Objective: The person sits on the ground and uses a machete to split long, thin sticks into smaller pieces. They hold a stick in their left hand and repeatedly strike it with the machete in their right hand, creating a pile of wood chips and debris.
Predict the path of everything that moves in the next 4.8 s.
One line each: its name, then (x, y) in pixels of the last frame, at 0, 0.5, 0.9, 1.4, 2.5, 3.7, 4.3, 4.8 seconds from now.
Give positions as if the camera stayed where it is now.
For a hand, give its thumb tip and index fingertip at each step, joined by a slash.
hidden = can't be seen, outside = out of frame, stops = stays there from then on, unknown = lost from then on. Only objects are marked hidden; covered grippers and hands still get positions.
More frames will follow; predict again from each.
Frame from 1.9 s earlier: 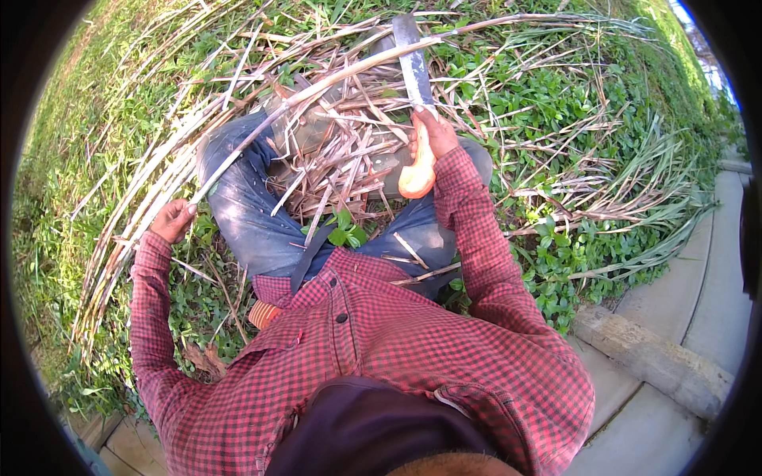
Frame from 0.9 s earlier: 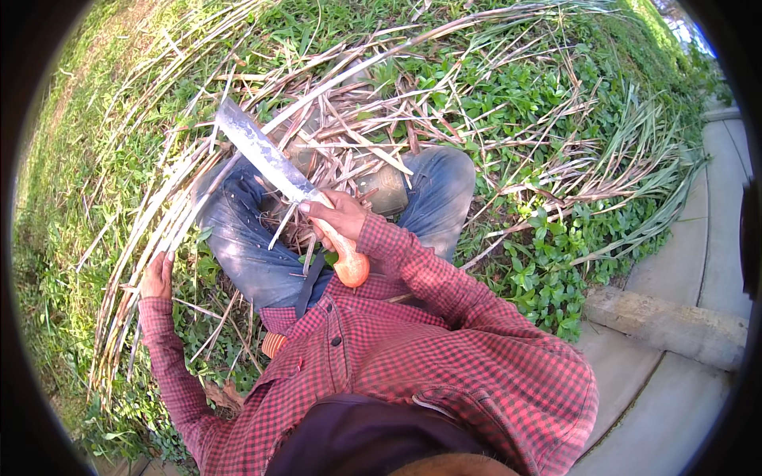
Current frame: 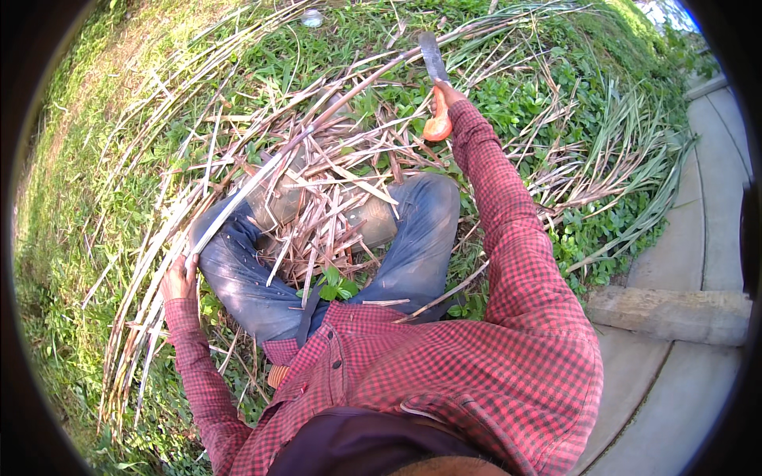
machete with orange handle: (438, 83) (415, 98) (355, 150) (293, 197) (379, 147) (372, 154) (378, 160) (447, 96)
long cane stalk with leafy tip: (312, 126) (308, 131) (302, 137) (295, 142) (275, 171) (296, 155) (341, 118) (331, 122)
left hand: (194, 255)/(183, 257) (189, 256)/(184, 280) (190, 257)/(185, 282) (193, 259)/(191, 278) (196, 277)/(193, 275) (109, 302)/(106, 295) (253, 197)/(251, 208) (233, 217)/(226, 212)
right hand: (434, 78)/(433, 92) (412, 101)/(412, 112) (359, 155)/(363, 162) (302, 208)/(304, 207) (382, 159)/(385, 165) (373, 167)/(377, 173) (381, 172)/(384, 177) (440, 97)/(440, 107)

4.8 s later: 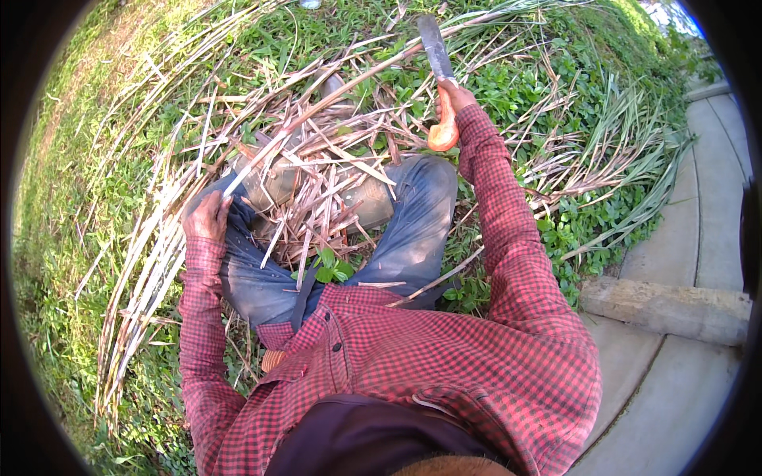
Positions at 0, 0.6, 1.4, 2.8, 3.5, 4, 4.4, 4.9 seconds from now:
machete with orange handle: (444, 79) (411, 101) (462, 84) (368, 136) (359, 137) (326, 163) (373, 139) (341, 172)
long cane stalk with leafy tip: (327, 101) (326, 100) (353, 84) (281, 143) (282, 152) (278, 157) (289, 145) (288, 147)
left hand: (226, 200)/(218, 194) (222, 204)/(215, 195) (223, 204)/(217, 197) (174, 271)/(162, 258) (179, 284)/(170, 285) stops
right hand: (437, 79)/(437, 89) (412, 104)/(414, 116) (461, 79)/(458, 92) (373, 140)/(376, 151) (360, 144)/(362, 154) (328, 172)/(331, 179) (374, 143)/(377, 150) (347, 179)/(349, 186)

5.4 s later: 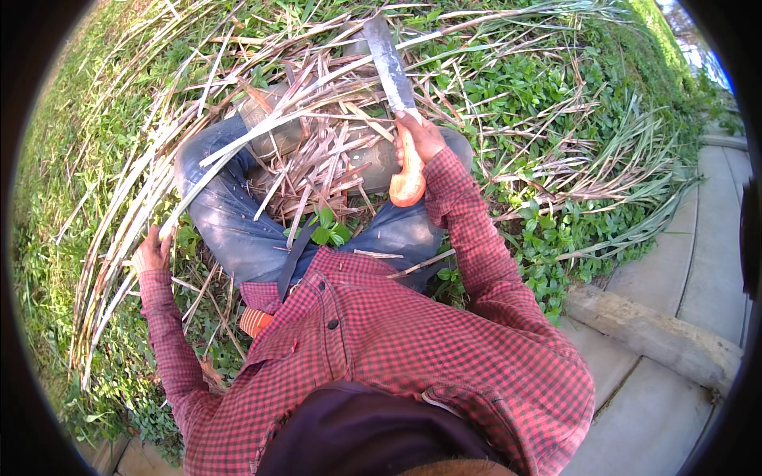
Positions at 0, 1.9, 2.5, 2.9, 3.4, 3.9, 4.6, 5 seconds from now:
machete with orange handle: (401, 104) (403, 93) (399, 92) (399, 83) (420, 88) (410, 68) (414, 91) (375, 125)
long cane stalk with leafy tip: (300, 98) (299, 86) (300, 86) (296, 87) (307, 76) (308, 72) (292, 99) (292, 100)
left hand: (167, 233)/(158, 228) (162, 224)/(161, 242) (160, 224)/(161, 238) (156, 217)/(155, 237) (158, 221)/(157, 243) (157, 222)/(155, 243) (164, 236)/(155, 226) (166, 240)/(158, 228)
right hand: (391, 119)/(389, 129) (398, 102)/(397, 112) (394, 102)/(391, 111) (398, 93)/(395, 103) (414, 97)/(409, 105) (412, 78)/(408, 88) (407, 94)/(403, 106) (383, 134)/(380, 146)

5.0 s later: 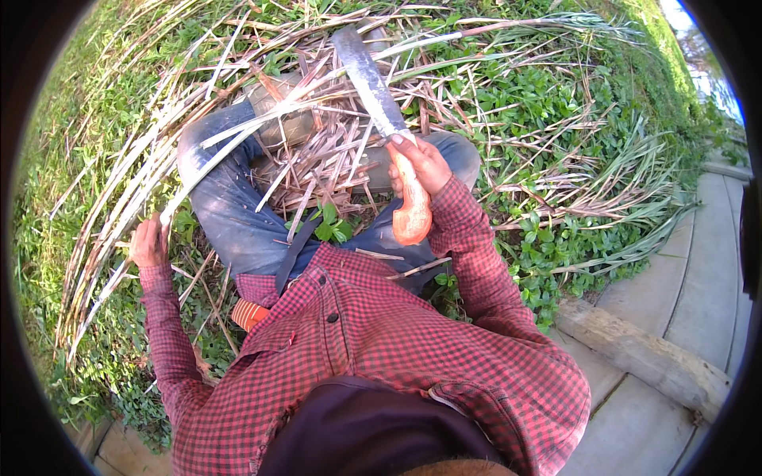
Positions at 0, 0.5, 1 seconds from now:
machete with orange handle: (389, 126) (397, 121) (454, 123)
left hand: (163, 225)/(156, 212) (164, 224)/(157, 212) (174, 201)/(159, 178)
right hand: (397, 136)/(392, 148) (402, 128)/(401, 143) (448, 130)/(443, 139)

